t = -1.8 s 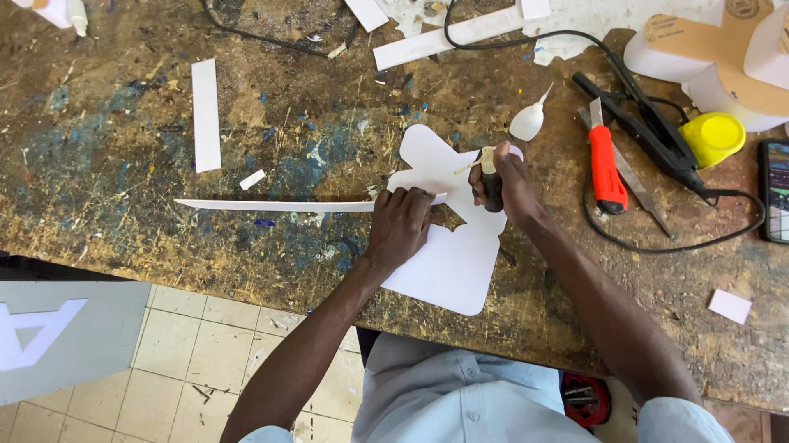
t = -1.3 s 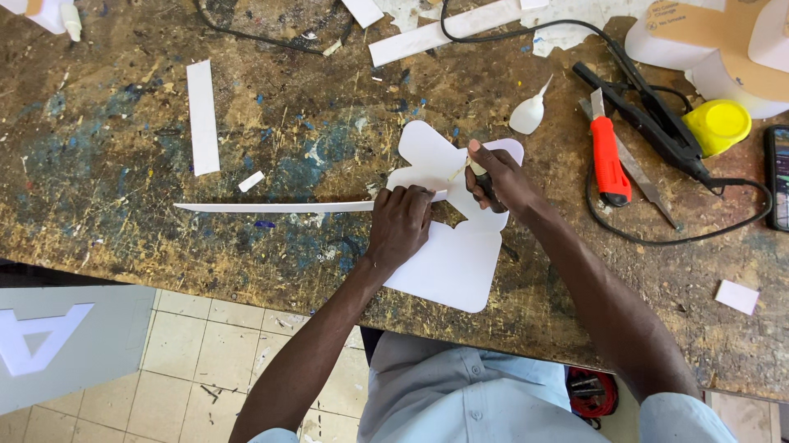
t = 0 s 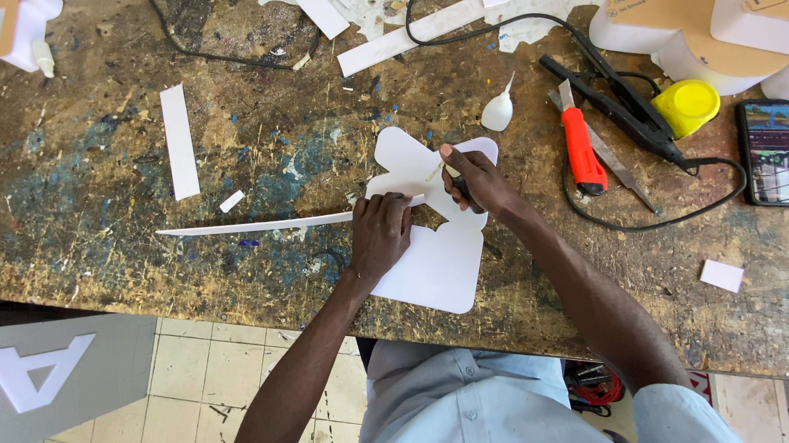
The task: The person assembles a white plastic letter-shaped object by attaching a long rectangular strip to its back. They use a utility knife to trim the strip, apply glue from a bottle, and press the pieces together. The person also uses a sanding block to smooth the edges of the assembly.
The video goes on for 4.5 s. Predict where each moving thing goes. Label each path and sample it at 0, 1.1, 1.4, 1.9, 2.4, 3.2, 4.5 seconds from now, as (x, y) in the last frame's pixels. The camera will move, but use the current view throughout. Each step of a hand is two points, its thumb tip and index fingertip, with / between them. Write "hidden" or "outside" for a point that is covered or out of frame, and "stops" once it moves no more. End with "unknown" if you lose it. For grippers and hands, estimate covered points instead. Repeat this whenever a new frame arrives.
dark brown bottle with cream nozzle: (459, 182) (470, 167) (429, 110) (414, 92) stops
small white glue bottle: (498, 111) (498, 111) (498, 111) (498, 111) (498, 111) (498, 111) (436, 119)
long white plastic strip: (293, 223) (292, 224) (292, 223) (293, 223) (302, 208) stops
white plastic letter cutout: (432, 229) (433, 230) (431, 229) (431, 228) (438, 217) (434, 214) (433, 207)
left hand: (405, 207)/(408, 201) (407, 207)/(408, 203) (406, 206)/(407, 201) (408, 205)/(409, 204) (413, 198)/(418, 191) (384, 201)/(389, 188) (393, 207)/(396, 201)
right hand: (443, 143)/(447, 188) (464, 124)/(444, 154) (407, 122)/(418, 113) (444, 166)/(438, 149) (463, 168)/(449, 152) (459, 173)/(448, 161) (428, 129)/(441, 101)

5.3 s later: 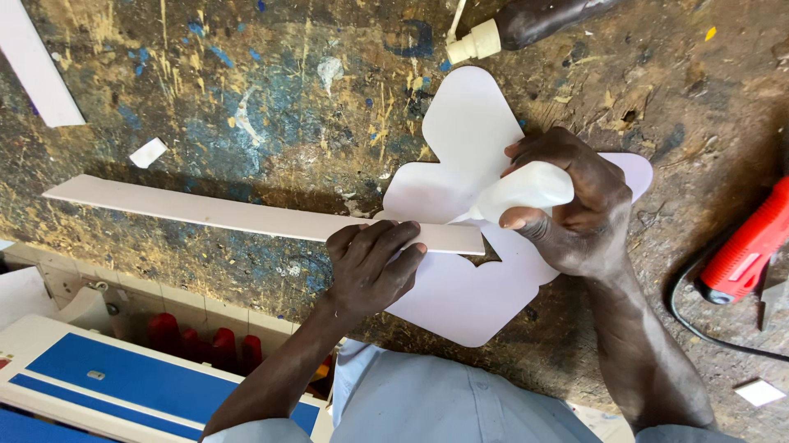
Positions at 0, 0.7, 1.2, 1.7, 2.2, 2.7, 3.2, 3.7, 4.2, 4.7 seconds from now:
small white glue bottle: (528, 191) (518, 200) (528, 197) (563, 159) (592, 126) (595, 86) stops
white plastic letter cutout: (481, 234) (481, 229) (482, 229) (482, 230) (478, 257) (471, 261) (473, 262) (473, 249) stops
left hand: (420, 244)/(422, 251) (413, 255)/(419, 248) (413, 251)/(420, 246) (410, 233)/(414, 249) (420, 229)/(417, 241) (403, 225)/(410, 242) (404, 227)/(410, 244) (409, 220)/(417, 228) (397, 216)/(417, 227) (417, 221)/(414, 225)
right hand: (504, 214)/(519, 176) (486, 223)/(503, 184) (506, 218)/(513, 178) (557, 174)/(556, 135) (552, 135)/(603, 100) (577, 107)/(629, 66) (660, 163)/(702, 177) (470, 289)/(453, 276) (447, 297)/(433, 252) (582, 239)/(574, 228)

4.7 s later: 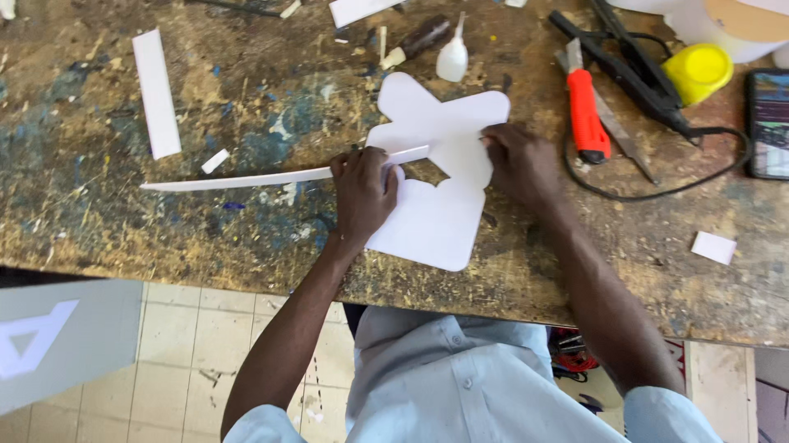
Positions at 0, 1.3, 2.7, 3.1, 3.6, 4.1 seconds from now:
black corded flat iron: (626, 68) (669, 57) (569, 82) (564, 97) (484, 88) (444, 134)
long white plastic strip: (288, 177) (290, 181) (285, 179) (287, 179) (280, 177) (264, 177)
white plastic letter cutout: (434, 177) (430, 184) (434, 180) (432, 177) (429, 178) (416, 171)
left hand: (391, 167)/(388, 160) (390, 168)/(388, 156) (380, 166)/(389, 162) stops
right hand: (487, 137)/(480, 132) (684, 103)/(713, 102) (517, 78)/(544, 64) (510, 146)/(508, 104) (417, 155)/(423, 95) (377, 169)/(386, 112)

